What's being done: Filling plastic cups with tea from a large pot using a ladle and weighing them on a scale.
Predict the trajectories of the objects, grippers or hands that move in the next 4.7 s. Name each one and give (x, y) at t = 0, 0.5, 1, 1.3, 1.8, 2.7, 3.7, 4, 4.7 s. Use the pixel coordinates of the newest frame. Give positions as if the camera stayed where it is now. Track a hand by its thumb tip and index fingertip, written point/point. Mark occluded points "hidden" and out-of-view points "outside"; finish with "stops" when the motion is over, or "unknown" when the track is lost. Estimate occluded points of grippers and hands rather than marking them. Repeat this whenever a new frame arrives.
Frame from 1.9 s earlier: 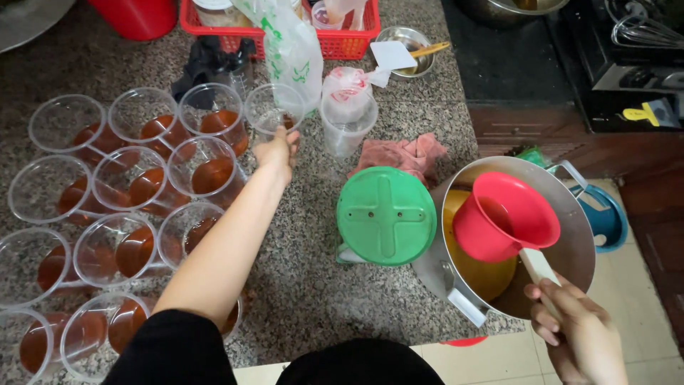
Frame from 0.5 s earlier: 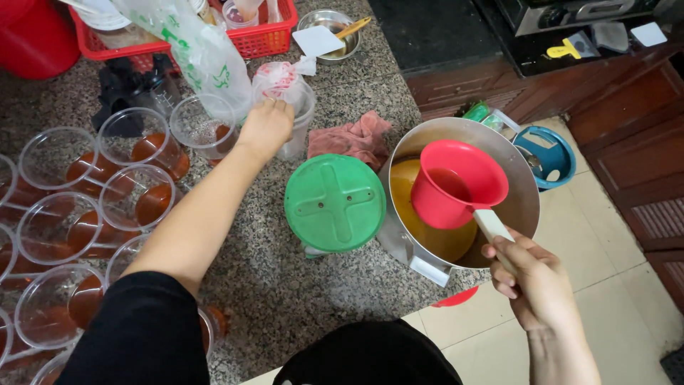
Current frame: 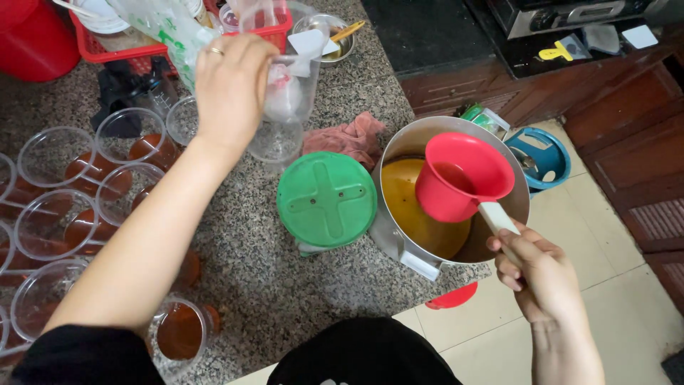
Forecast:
red ladle with white handle: (465, 179) (501, 130) (450, 96) (438, 107) (427, 117) (415, 128) (383, 125) (380, 118) (512, 157)
clear plastic cup: (282, 91) (343, 161) (349, 170) (350, 169) (349, 167) (341, 160) stops
left hand: (274, 57)/(272, 50) (303, 183)/(315, 169) (324, 193)/(330, 177) (324, 194)/(332, 179) (323, 189)/(305, 141) (305, 192)/(285, 134) (298, 195)/(286, 143) (303, 205)/(289, 152) (414, 237)/(397, 224)
right hand: (507, 234)/(496, 220) (537, 228)/(534, 190) (501, 235)/(522, 183) (483, 241)/(503, 188) (477, 245)/(499, 193) (466, 241)/(484, 189) (460, 238)/(459, 193) (464, 233)/(462, 195) (565, 238)/(568, 206)

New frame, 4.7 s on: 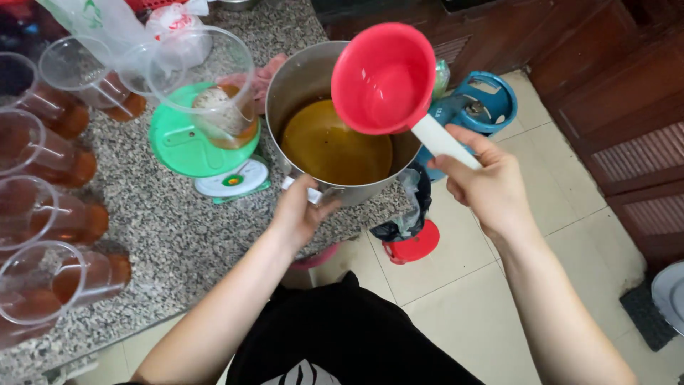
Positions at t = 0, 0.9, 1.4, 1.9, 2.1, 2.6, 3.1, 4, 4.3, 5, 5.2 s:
red ladle with white handle: (385, 80) (385, 111) (368, 159) (369, 116) (376, 92) (279, 49) (222, 67) (205, 78) (200, 83) (248, 83) (280, 81)
large aluminium pot: (342, 120) (401, 120) (394, 116) (345, 149) (343, 156) (310, 155) stops
left hand: (319, 182)/(311, 174) (342, 207)/(301, 171) (344, 195)/(301, 160) (300, 199)/(294, 181) (297, 200)/(303, 177) (242, 230)/(232, 215) (205, 214)/(188, 206) (191, 208)/(178, 198) (195, 210)/(181, 202) (187, 202)/(175, 204) (163, 170)/(147, 159)
right hand: (440, 160)/(447, 129) (445, 160)/(420, 137) (422, 198)/(418, 178) (447, 180)/(438, 153) (461, 175)/(443, 141) (359, 140)/(359, 99) (297, 130)/(296, 77) (279, 127)/(281, 76) (277, 129)/(276, 77) (331, 124)/(341, 78) (355, 142)/(363, 99)

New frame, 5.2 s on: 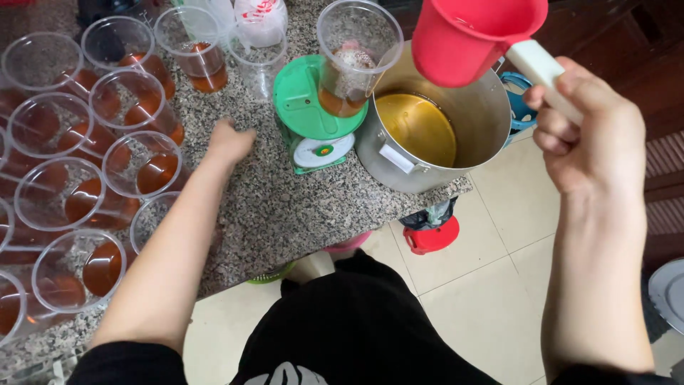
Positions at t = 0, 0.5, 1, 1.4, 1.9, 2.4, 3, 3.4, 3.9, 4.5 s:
red ladle with white handle: (476, 34) outside outside outside (474, 44) (459, 88) (452, 96) (447, 93) (449, 93) (500, 3)
clear plastic cup: (356, 56) (356, 56) (356, 56) (356, 56) (347, 60) (206, 44) (213, 106) (202, 94) stops
clear plastic cup: (259, 64) (259, 64) (259, 64) (259, 64) (259, 64) (259, 64) (259, 64) (259, 64) (265, 53) (350, 45)
left hand: (251, 135)/(230, 125) (289, 55)/(293, 44) (302, 45)/(313, 48) (310, 48)/(317, 48) (319, 58)/(309, 40) (189, 68)/(179, 37) (211, 124)/(188, 116) (233, 112)/(240, 116) (255, 63)/(261, 70) (322, 65)/(322, 85)
right hand: (568, 84)/(552, 54) (565, 69)/(569, 28) (510, 59)/(522, 14) (533, 55)/(535, 17) (546, 104)/(531, 82) (521, 130)/(514, 117) (513, 133)/(503, 124) (506, 130)/(497, 122) (506, 136)/(498, 127) (555, 102)/(559, 75)

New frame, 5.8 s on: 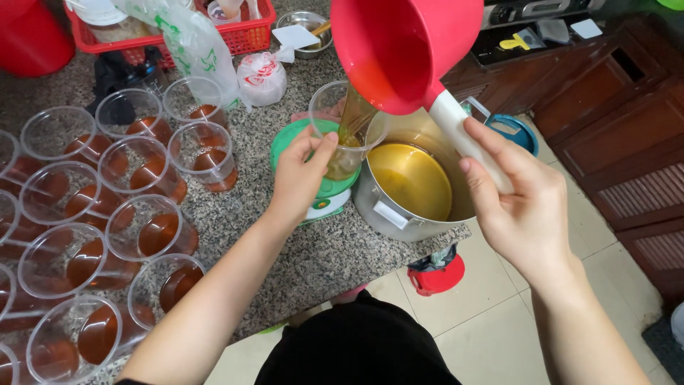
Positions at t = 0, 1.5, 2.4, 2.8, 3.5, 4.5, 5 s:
red ladle with white handle: (404, 48) (590, 150) (543, 214) (526, 216) (503, 214) (497, 203) (485, 204)
large aluminium pot: (419, 173) (441, 164) (469, 153) (485, 131) (530, 121) (528, 115) (538, 113)
clear plastic cup: (346, 128) (393, 128) stops
left hand: (333, 140)/(336, 161) (362, 186)/(367, 188) (429, 215)/(415, 211) (417, 201)/(366, 156) (434, 190)/(404, 123) (423, 191)/(408, 121) (427, 183)/(423, 112)
right hand: (470, 166)/(473, 125) (610, 234)/(591, 213) (538, 265)/(533, 260) (524, 265)/(519, 262) (505, 254)/(496, 249) (499, 249)/(494, 248) (490, 252)/(484, 251)

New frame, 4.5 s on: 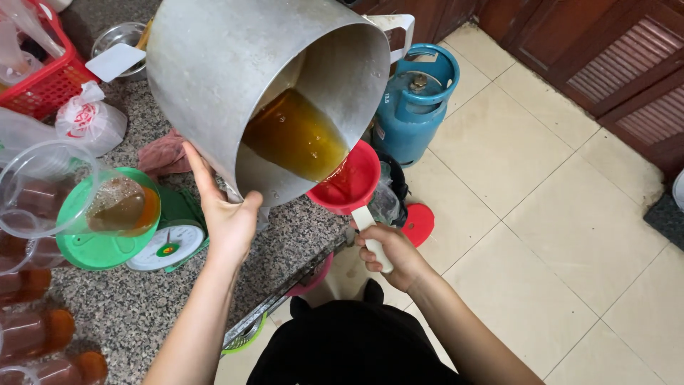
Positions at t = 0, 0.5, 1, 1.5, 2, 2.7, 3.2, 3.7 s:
red ladle with white handle: (345, 179) (341, 181) (337, 180) (335, 179) stops
large aluminium pot: (269, 91) (262, 88) (254, 86) (260, 86) (260, 83) (263, 83) (264, 83) (259, 87)
left hand: (254, 199)/(179, 143) (248, 193)/(171, 132) (243, 191)/(163, 131) (244, 190)/(170, 130) (246, 190)/(172, 134) stops
right hand: (358, 230)/(360, 228) (358, 234)/(359, 231) (359, 229)/(354, 230) (357, 228)/(355, 228) (354, 227)/(351, 228) stops

